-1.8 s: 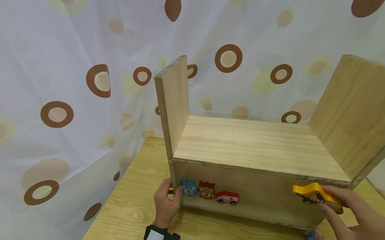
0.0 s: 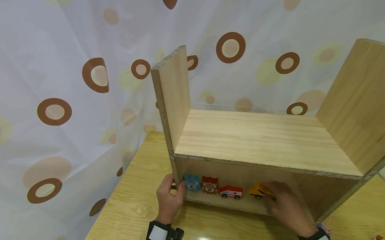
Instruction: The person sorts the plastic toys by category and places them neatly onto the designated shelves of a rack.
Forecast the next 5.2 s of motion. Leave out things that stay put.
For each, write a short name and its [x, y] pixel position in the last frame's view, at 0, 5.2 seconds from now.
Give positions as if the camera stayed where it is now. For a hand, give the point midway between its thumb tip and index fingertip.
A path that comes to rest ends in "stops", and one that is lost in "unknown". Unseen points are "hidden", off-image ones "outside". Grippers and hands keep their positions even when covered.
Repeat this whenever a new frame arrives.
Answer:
right hand: [264, 188] [350, 199]

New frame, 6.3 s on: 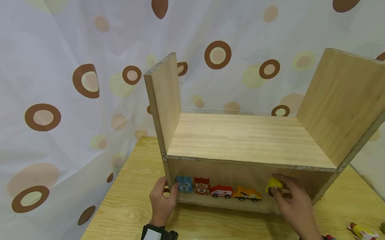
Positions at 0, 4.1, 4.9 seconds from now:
yellow rubber duck: [275, 186] [273, 195] [273, 195]

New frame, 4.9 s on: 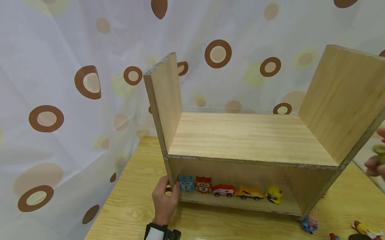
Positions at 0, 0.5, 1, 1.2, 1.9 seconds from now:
girl figurine in pink dress: hidden [272, 137] [208, 129] [188, 135] hidden

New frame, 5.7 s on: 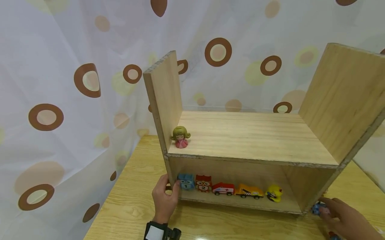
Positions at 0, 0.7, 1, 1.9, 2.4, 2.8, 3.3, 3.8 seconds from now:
blue and pink ice cream cone figure: [320, 209] [343, 194] [371, 175] [217, 129] [200, 130] [198, 131] stops

